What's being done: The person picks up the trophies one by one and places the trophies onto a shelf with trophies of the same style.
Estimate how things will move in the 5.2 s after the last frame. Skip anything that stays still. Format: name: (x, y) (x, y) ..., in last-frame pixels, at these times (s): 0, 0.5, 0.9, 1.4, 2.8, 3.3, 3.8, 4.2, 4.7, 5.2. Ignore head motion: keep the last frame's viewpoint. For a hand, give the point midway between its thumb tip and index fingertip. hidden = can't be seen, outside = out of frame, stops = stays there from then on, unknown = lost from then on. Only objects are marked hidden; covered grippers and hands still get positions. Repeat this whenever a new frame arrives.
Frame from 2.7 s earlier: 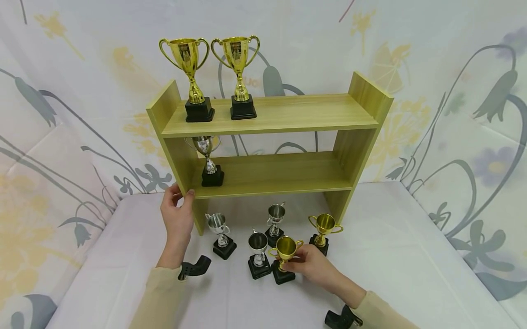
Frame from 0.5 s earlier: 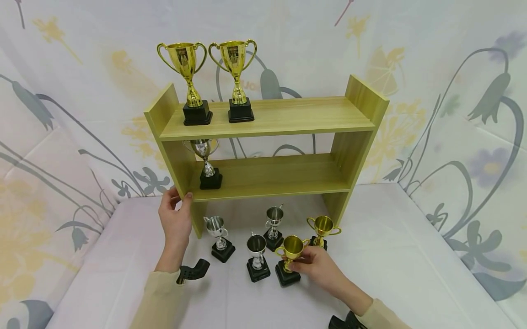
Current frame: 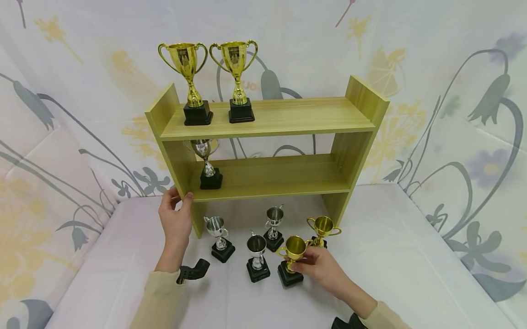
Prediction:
gold trophy with black base: (293, 260) (295, 260) (295, 260) (296, 259) (298, 254) (301, 252) (303, 249) (304, 245) (306, 241) (308, 234)
right hand: (291, 262) (292, 261) (293, 260) (293, 260) (295, 254) (297, 251) (300, 248) (301, 245) (303, 241) (304, 235)

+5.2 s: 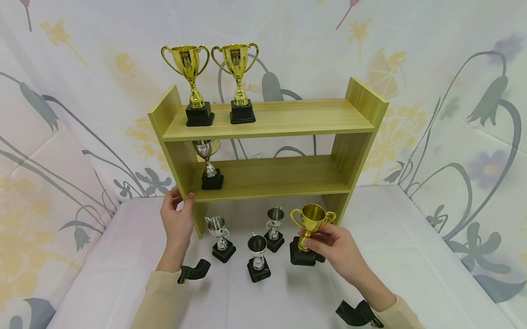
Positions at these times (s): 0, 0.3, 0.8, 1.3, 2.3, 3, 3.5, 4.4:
gold trophy with black base: (308, 234) (309, 230) (310, 223) (314, 214) (320, 199) (323, 186) (322, 178) (323, 164)
right hand: (304, 235) (305, 231) (307, 224) (310, 216) (316, 204) (319, 191) (317, 183) (319, 172)

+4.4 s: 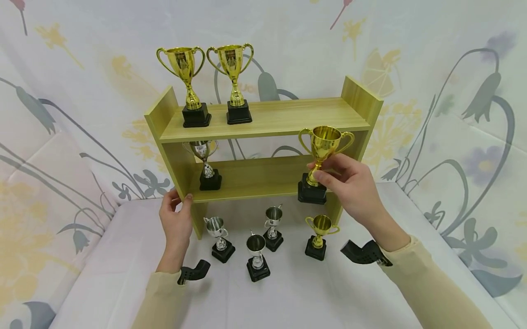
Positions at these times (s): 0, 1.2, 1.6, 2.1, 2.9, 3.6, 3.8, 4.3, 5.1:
gold trophy with black base: (319, 163) (319, 136) (322, 122) (327, 104) (316, 95) (303, 91) (300, 90) (296, 87) (289, 84)
right hand: (315, 170) (317, 143) (319, 130) (321, 110) (313, 100) (301, 94) (299, 93) (295, 92) (290, 92)

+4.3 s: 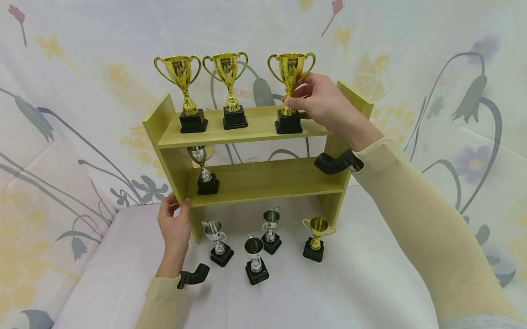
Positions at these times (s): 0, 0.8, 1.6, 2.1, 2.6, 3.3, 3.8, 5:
gold trophy with black base: (290, 92) (284, 90) (277, 88) (274, 87) stops
right hand: (289, 96) (284, 97) (278, 95) (274, 93) (273, 93) (272, 95) (275, 94) (293, 104)

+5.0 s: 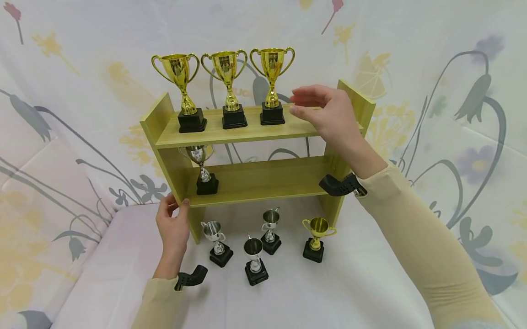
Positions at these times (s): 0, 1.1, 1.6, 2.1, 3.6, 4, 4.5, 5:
right hand: (293, 103) (305, 131) (312, 145) (319, 164) (325, 200) (326, 206) (326, 213) (324, 218)

